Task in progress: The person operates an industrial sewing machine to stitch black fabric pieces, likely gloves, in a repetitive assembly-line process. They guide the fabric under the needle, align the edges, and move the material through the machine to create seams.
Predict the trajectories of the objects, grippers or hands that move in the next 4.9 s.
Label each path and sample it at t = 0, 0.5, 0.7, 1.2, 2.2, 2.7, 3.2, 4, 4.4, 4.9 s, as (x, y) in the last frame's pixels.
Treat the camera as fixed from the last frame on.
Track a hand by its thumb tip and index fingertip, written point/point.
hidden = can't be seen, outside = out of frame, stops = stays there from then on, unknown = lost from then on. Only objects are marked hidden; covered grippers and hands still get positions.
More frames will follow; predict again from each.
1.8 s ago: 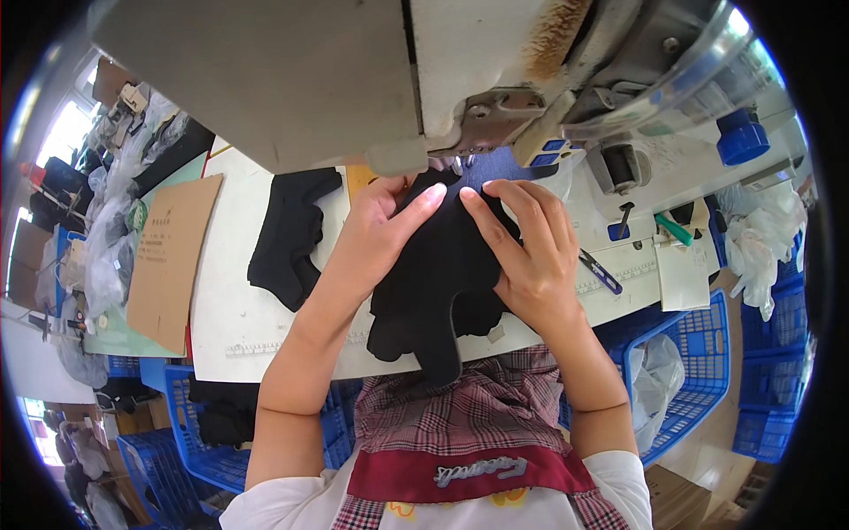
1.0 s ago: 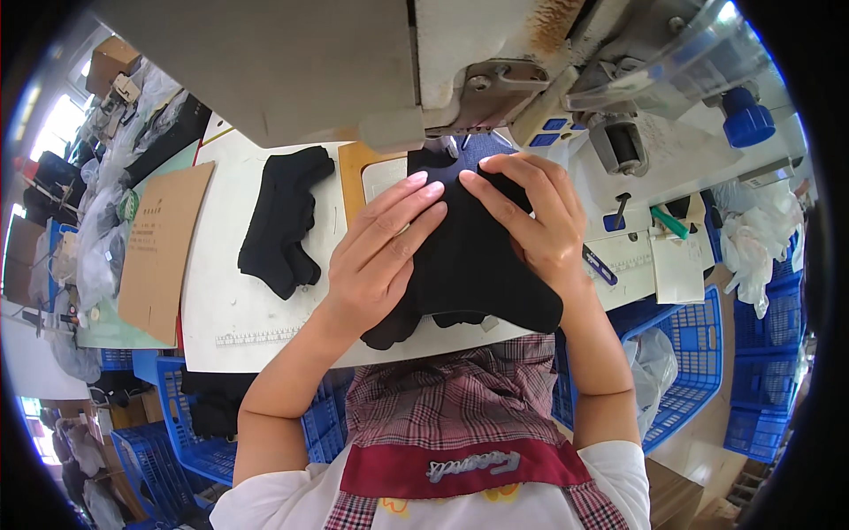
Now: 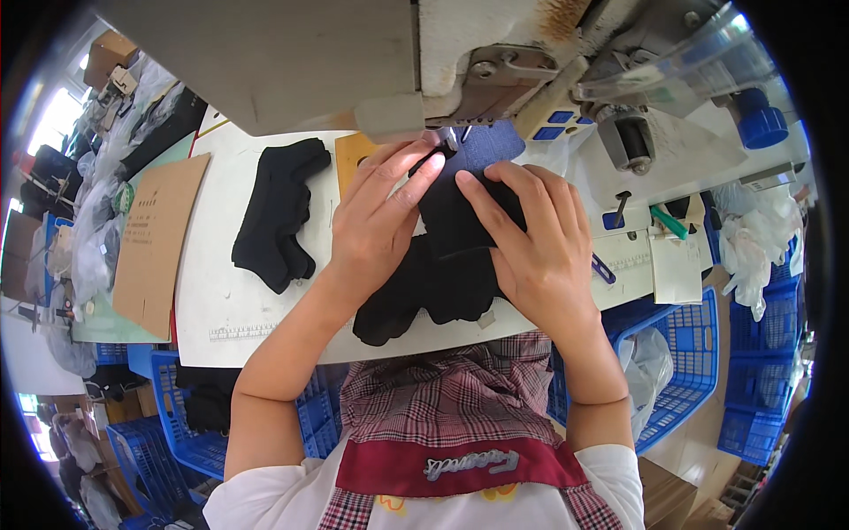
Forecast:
black fabric piece: (467, 185) (470, 169) (469, 159) (476, 144) (466, 144) (466, 145) (311, 149) (275, 206) stops
black fabric piece: (444, 282) (444, 282) (444, 282) (444, 282) (444, 282) (444, 282) (444, 282) (474, 275) (441, 241) (432, 232)
left hand: (409, 189)/(443, 155) (409, 176)/(433, 146) (407, 172)/(429, 143) (425, 174)/(428, 149) (415, 152)/(418, 136) (409, 191)/(405, 187) (286, 100)/(294, 94) (473, 244)/(464, 222) (442, 174)/(434, 193) (437, 157)/(434, 163)
right hand: (499, 232)/(473, 179) (489, 221)/(470, 167) (486, 216)/(469, 167) (489, 207)/(477, 163) (482, 170)/(481, 146) (481, 176)/(488, 148) (523, 218)/(526, 191) (506, 243)/(519, 210) (496, 254)/(484, 185) (496, 210)/(479, 161)

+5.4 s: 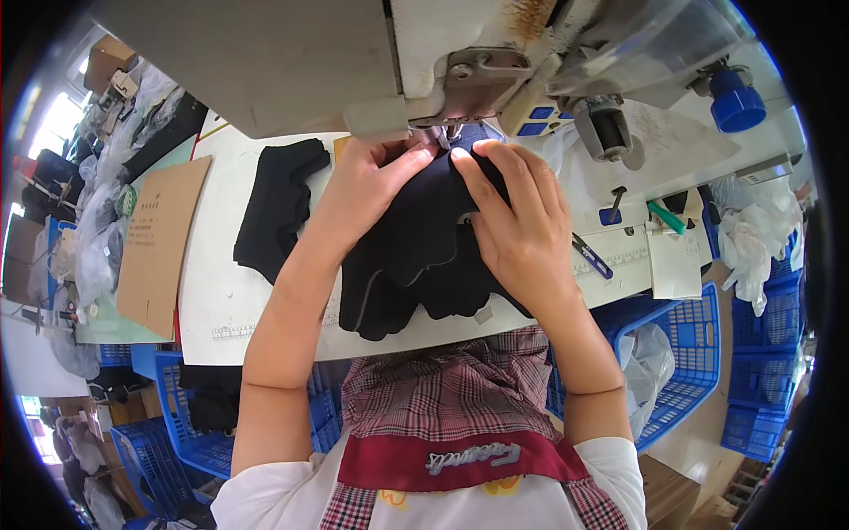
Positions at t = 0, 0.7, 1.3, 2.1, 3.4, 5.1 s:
black fabric piece: (414, 225) (420, 225) (445, 235) (462, 207) (467, 151) (386, 141)
left hand: (428, 151)/(431, 154) (414, 171)/(410, 185) (420, 172)/(429, 174) (401, 210)/(431, 175) (417, 173)/(420, 143) (334, 97)/(346, 95)
right hand: (482, 206)/(468, 157) (484, 210)/(465, 160) (479, 226)/(459, 184) (517, 268)/(496, 219) (476, 209)/(464, 166) (513, 198)/(519, 164)

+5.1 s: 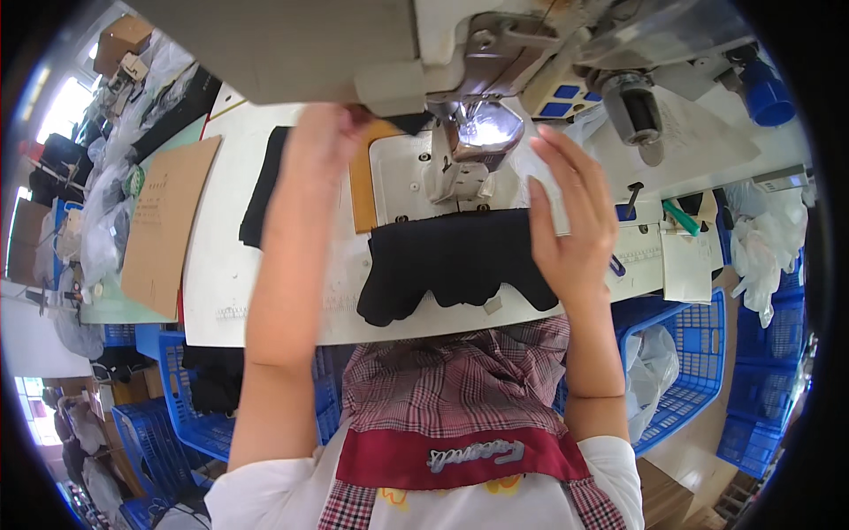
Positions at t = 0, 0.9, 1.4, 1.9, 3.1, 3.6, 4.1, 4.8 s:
black fabric piece: (401, 122) (286, 181) stops
black fabric piece: (458, 258) (484, 249) (472, 230) (449, 215) (425, 215) (460, 219) (480, 208) (480, 164)
left hand: (348, 77)/(361, 76) (479, 267)/(481, 211) (468, 203)/(455, 203) (449, 145)/(448, 162) (423, 161)/(425, 167) (441, 161)/(442, 160) (403, 187)/(409, 157) (419, 177)/(445, 146)
right hand: (530, 185)/(537, 150) (505, 251)/(526, 221) (521, 204)/(535, 162) (509, 198)/(489, 144) (498, 194)/(484, 143) (503, 206)/(484, 154) (508, 210)/(485, 166) (514, 213)/(484, 163)

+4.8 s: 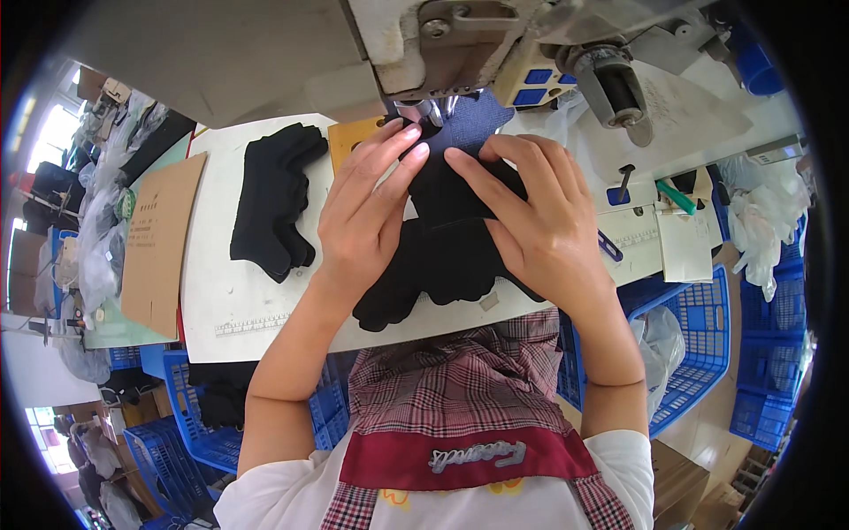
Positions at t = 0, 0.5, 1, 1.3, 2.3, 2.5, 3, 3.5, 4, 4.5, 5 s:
black fabric piece: (458, 162) (465, 135) (463, 120) (453, 118) (445, 119) (459, 105) (275, 190) (267, 196) stops
black fabric piece: (448, 261) (448, 261) (448, 261) (448, 261) (448, 261) (448, 261) (448, 261) (455, 228) (433, 211) (421, 212) (404, 214)
left hand: (402, 179)/(424, 145) (412, 165)/(425, 132) (420, 152)/(423, 132) (415, 153)/(418, 126) (375, 139)/(409, 162) (356, 88)/(371, 88) (252, 182)/(239, 177) (458, 185)/(449, 183) (428, 140)/(428, 151) (420, 135)/(418, 144) (398, 162)/(394, 168)
right hand: (501, 208)/(465, 159) (483, 188)/(463, 143) (477, 181)/(469, 138) (477, 162)/(471, 128) (473, 144)/(471, 119) (501, 158)/(499, 132) (501, 244)/(522, 210) (520, 182)/(502, 145) (493, 193)/(467, 140) (483, 190)/(466, 134) (482, 197)/(459, 146)

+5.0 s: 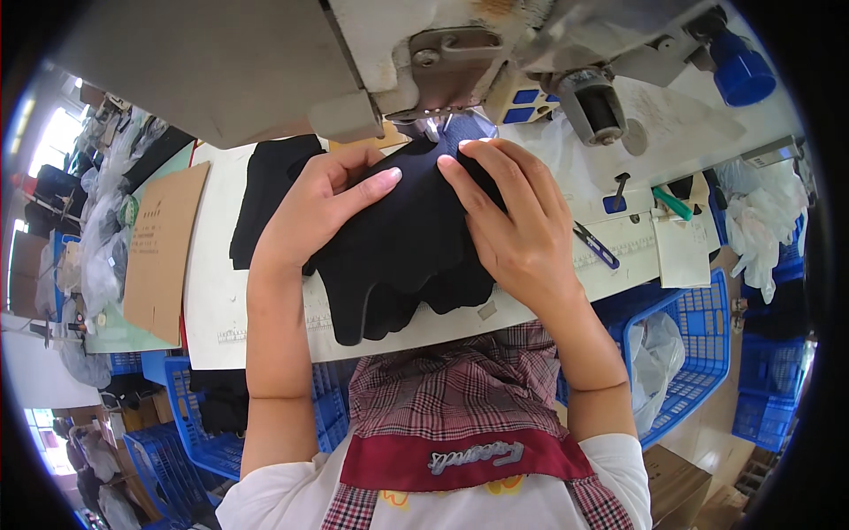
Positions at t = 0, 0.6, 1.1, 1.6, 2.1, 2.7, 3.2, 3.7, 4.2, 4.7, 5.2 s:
black fabric piece: (402, 225) (425, 228) (456, 222) (453, 198) (455, 163) (461, 132) (449, 130) (454, 124) (454, 127) (328, 175) (274, 203)
left hand: (395, 175)/(392, 180) (408, 168)/(412, 171) (375, 185)/(380, 163) (393, 211)/(421, 173) (398, 179)/(419, 143) (409, 165)/(415, 139) (413, 156)/(409, 135) (403, 149)/(406, 135) (400, 164)/(398, 142) (341, 99)/(344, 90) (242, 201)/(234, 198)
right hand: (478, 209)/(454, 159) (478, 211)/(453, 163) (483, 213)/(456, 170) (501, 246)/(484, 197) (483, 202)/(462, 157) (469, 196)/(460, 152) (466, 169)/(465, 139) (462, 145)/(476, 141) (464, 145)/(480, 142) (507, 180)/(515, 148) (495, 245)/(513, 207)

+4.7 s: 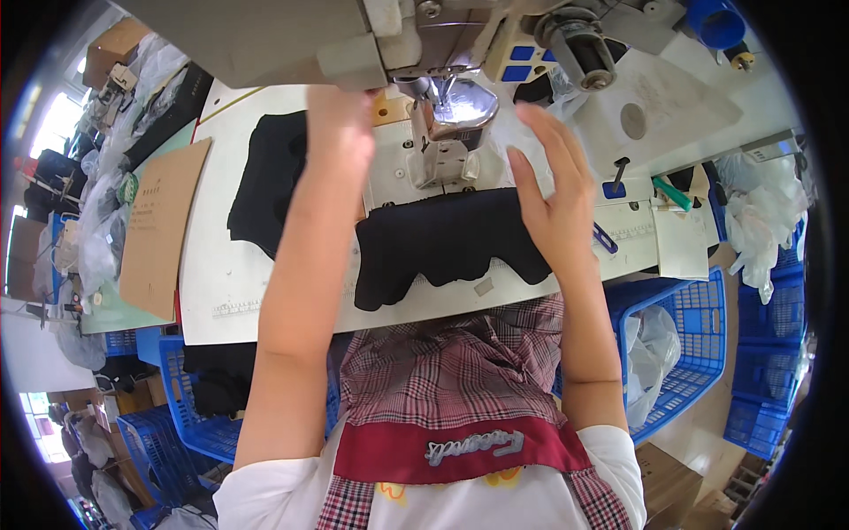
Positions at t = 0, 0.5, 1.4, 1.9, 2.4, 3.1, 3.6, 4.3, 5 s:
black fabric piece: (325, 148) (273, 177) (264, 173) stops
black fabric piece: (451, 238) (451, 238) (430, 203) (423, 203) (402, 200) (426, 208) (452, 197) (458, 163) (454, 126)
left hand: (345, 76)/(348, 68) (241, 176)/(233, 174) (421, 125)/(425, 143) (419, 122)/(421, 138) (401, 143)/(396, 150) (411, 141)/(418, 146) (406, 137)/(413, 142) (389, 170)/(422, 134) (402, 140)/(417, 111)
right hand: (508, 156)/(515, 124) (494, 223)/(512, 186) (490, 187)/(466, 132) (483, 171)/(465, 122) (476, 180)/(460, 129) (482, 180)/(460, 128) (482, 192)/(458, 150) (509, 219)/(491, 168) (480, 173)/(461, 122)

